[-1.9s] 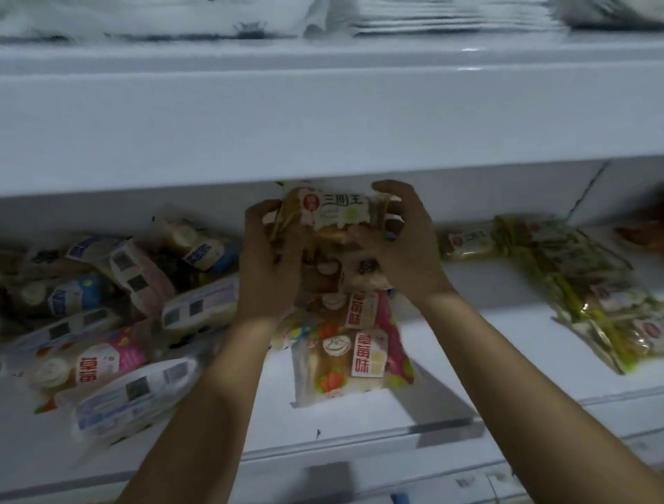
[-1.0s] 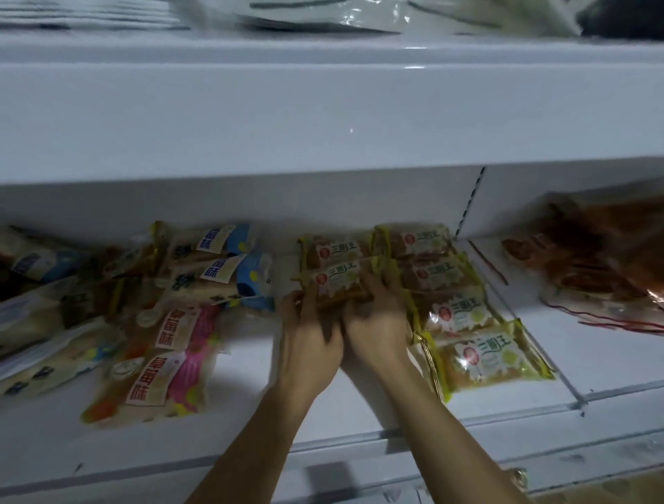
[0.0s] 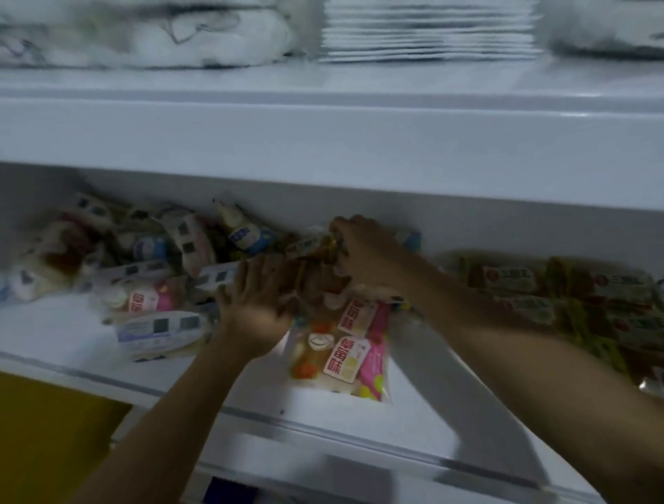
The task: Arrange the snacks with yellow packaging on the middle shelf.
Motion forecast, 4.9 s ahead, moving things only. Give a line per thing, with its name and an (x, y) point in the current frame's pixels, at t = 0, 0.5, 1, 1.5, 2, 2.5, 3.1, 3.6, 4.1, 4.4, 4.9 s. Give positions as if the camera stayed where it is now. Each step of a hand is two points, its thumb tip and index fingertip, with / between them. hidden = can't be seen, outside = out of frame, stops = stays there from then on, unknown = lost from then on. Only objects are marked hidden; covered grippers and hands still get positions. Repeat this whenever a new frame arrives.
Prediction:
yellow sandwich snack packet: (311, 245) (307, 227) (471, 294) (534, 372) (541, 369) (543, 362) stops
yellow sandwich snack packet: (289, 275) (289, 275) (289, 275) (289, 275) (289, 275) (289, 275) (282, 253) (372, 287) (574, 415) (587, 433) (600, 436)
left hand: (293, 298)/(279, 270) (291, 306)/(287, 283) (400, 284)/(412, 261) (477, 364)/(488, 366) (484, 369)/(484, 360) (298, 300)/(281, 276) (265, 320)/(254, 282) (339, 278)/(334, 263) (520, 403)/(514, 409) (524, 414)/(513, 414) (511, 410)/(512, 418)
right hand: (338, 255)/(335, 231) (329, 215)/(324, 212) (545, 286)/(540, 272) (605, 359)/(585, 341) (614, 357)/(596, 340) (400, 307)/(386, 288) (295, 266)/(298, 241) (406, 313)/(453, 279) (640, 414)/(650, 413) (629, 426)/(627, 416) outside

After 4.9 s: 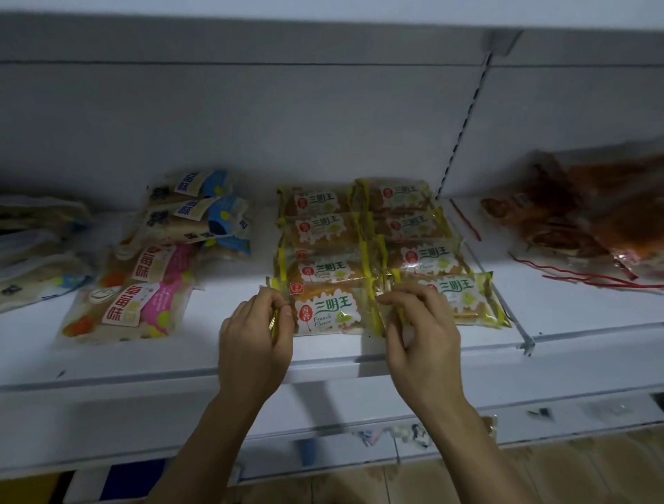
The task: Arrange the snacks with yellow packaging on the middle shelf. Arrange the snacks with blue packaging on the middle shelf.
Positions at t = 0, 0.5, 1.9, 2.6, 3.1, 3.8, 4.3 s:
yellow sandwich snack packet: (327, 309) (328, 311) hidden hidden (308, 303) stops
blue blueberry bread packet: (192, 216) (192, 216) (192, 216) (192, 216) (184, 217) (102, 210) (103, 214)
pink strawberry bread packet: (124, 309) (124, 309) (124, 309) (124, 309) (132, 307) (44, 294) outside
pink strawberry bread packet: hidden hidden hidden (139, 226) (139, 226) (58, 240) (5, 212)
left hand: (283, 311)/(283, 317) (284, 308)/(277, 315) outside outside (139, 323)/(156, 276) (56, 314)/(85, 275) (36, 239)/(50, 232)
right hand: (395, 315)/(383, 301) (430, 326)/(422, 300) outside outside (192, 212)/(210, 192) (110, 226)/(142, 207) (120, 248)/(148, 209)

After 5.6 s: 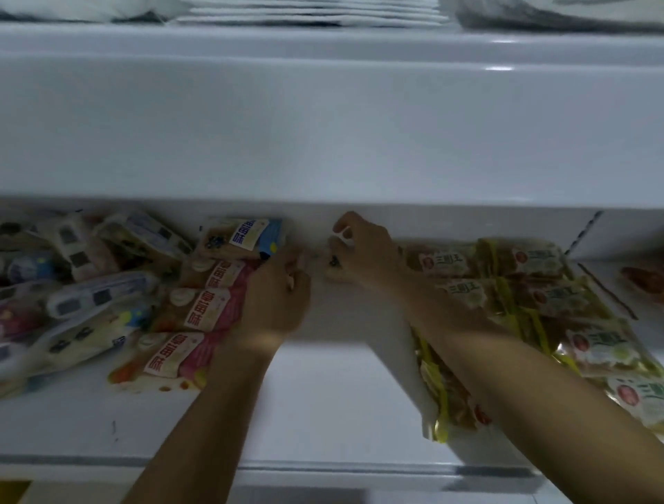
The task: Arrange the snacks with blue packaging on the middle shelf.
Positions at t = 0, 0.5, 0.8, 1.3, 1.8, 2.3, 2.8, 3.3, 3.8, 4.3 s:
blue blueberry bread packet: (242, 237) (253, 234) (313, 247) (363, 296) (354, 297) (349, 300) (353, 299) (356, 298) stops
blue blueberry bread packet: hidden (266, 288) (266, 288) (266, 288) (274, 268) (266, 249) (339, 303) (356, 331) (363, 347) (355, 351)
left hand: (298, 269)/(305, 262) (240, 252)/(194, 206) (270, 275)/(266, 239) (328, 306)/(340, 295) (302, 291)/(295, 276) (295, 269)/(283, 243) (308, 319)/(304, 288) (304, 338)/(294, 330) (319, 348)/(314, 341) (300, 341)/(298, 327)
right hand: (330, 240)/(337, 232) (264, 247)/(293, 229) (330, 255)/(356, 237) (383, 299)/(389, 284) (374, 293)/(382, 277) (336, 290)/(340, 271) (343, 317)/(356, 279) (399, 330)/(415, 298) (399, 342)/(407, 325) (404, 335)/(410, 318)

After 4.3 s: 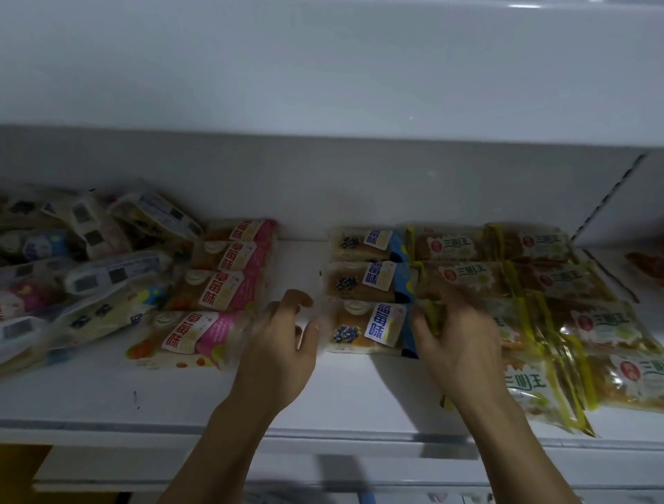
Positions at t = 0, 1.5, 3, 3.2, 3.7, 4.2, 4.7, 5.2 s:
blue blueberry bread packet: (104, 312) (277, 311) (377, 377) stops
blue blueberry bread packet: (117, 272) (117, 272) (117, 272) (101, 270) (177, 226) (263, 272) (377, 263) (410, 258)
pink strawberry bread packet: (185, 337) (185, 337) (113, 330) (113, 333) (97, 331) stops
pink strawberry bread packet: (213, 290) hidden (170, 302) (179, 326) stops
left hand: (314, 318)/(312, 304) (238, 295)/(214, 260) (160, 353)/(173, 319) (145, 358)/(153, 324) (113, 290)/(115, 265) (232, 239)/(230, 255) (323, 241)/(322, 238) (415, 245)/(390, 188)
right hand: (416, 313)/(422, 297) (345, 310)/(349, 308) (150, 284)/(148, 270) (122, 274)/(121, 261) (175, 245)/(185, 221) (295, 269)/(315, 230) (420, 268)/(435, 260) (419, 230)/(426, 205)

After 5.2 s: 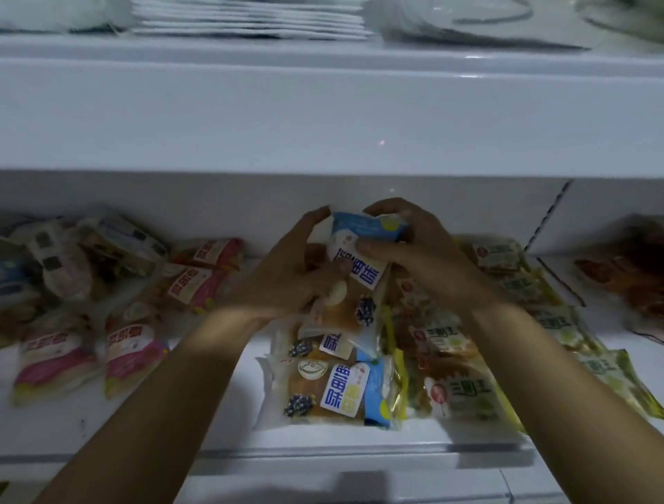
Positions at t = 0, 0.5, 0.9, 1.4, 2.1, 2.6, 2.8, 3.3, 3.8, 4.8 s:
blue blueberry bread packet: (355, 272) (334, 231) (334, 256) stops
blue blueberry bread packet: (119, 239) (119, 239) (119, 239) (119, 239) (118, 220) (142, 246) (190, 246) (252, 241) (246, 235) (238, 257)
pink strawberry bread packet: (133, 346) (133, 346) (133, 346) (133, 346) (133, 346) (133, 346) (133, 346) (133, 346) (89, 323) (91, 321)
pink strawberry bread packet: (187, 285) (187, 285) (187, 285) (187, 285) (187, 285) (187, 285) (187, 285) (140, 273) (127, 280) (125, 279)
pink strawberry bread packet: (207, 253) (207, 253) (207, 253) (207, 253) (207, 253) (203, 252) (202, 251) (197, 251) (156, 250) (146, 252)
left hand: (353, 259)/(333, 206) (290, 226)/(282, 226) (309, 248)/(296, 246) (164, 274)/(155, 267) (41, 273)/(38, 239) (106, 221)/(114, 232) (162, 239)/(168, 259) (196, 260)/(216, 263) (189, 244)/(193, 243) (192, 251)/(197, 250)
right hand: (358, 246)/(367, 222) (354, 217)/(380, 213) (354, 243)/(383, 261) (247, 258)/(256, 254) (113, 244)/(145, 215) (175, 251)/(188, 227) (210, 265)/(238, 212) (268, 260)/(279, 226) (258, 247)/(269, 218) (250, 262)/(247, 234)

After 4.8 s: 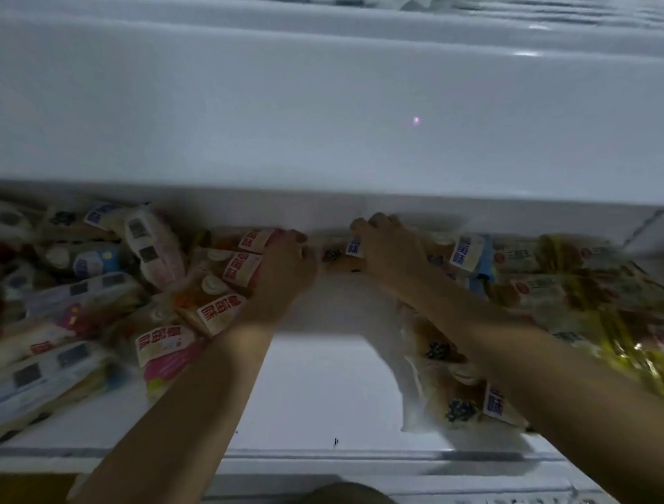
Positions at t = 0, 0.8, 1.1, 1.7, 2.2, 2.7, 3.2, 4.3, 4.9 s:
blue blueberry bread packet: (81, 292) (69, 290) (77, 222) (178, 271) (328, 277) (349, 286) stops
blue blueberry bread packet: (83, 261) (83, 261) (83, 261) (83, 261) (83, 261) (83, 261) (83, 261) (72, 236) (233, 283)
left hand: (304, 243)/(304, 241) (46, 323)/(53, 311) (36, 313)/(38, 302) (135, 244)/(146, 242) (306, 288)/(281, 279) (315, 299)/(308, 287) (323, 298)/(315, 283) (42, 312)/(40, 286) (178, 274)/(183, 280)
right hand: (362, 255)/(357, 226) (105, 316)/(85, 283) (109, 248)/(105, 208) (211, 272)/(227, 244) (368, 282)/(384, 294) (383, 295)/(384, 287) (382, 288)/(379, 271) (88, 263)/(88, 214) (263, 309)/(299, 276)

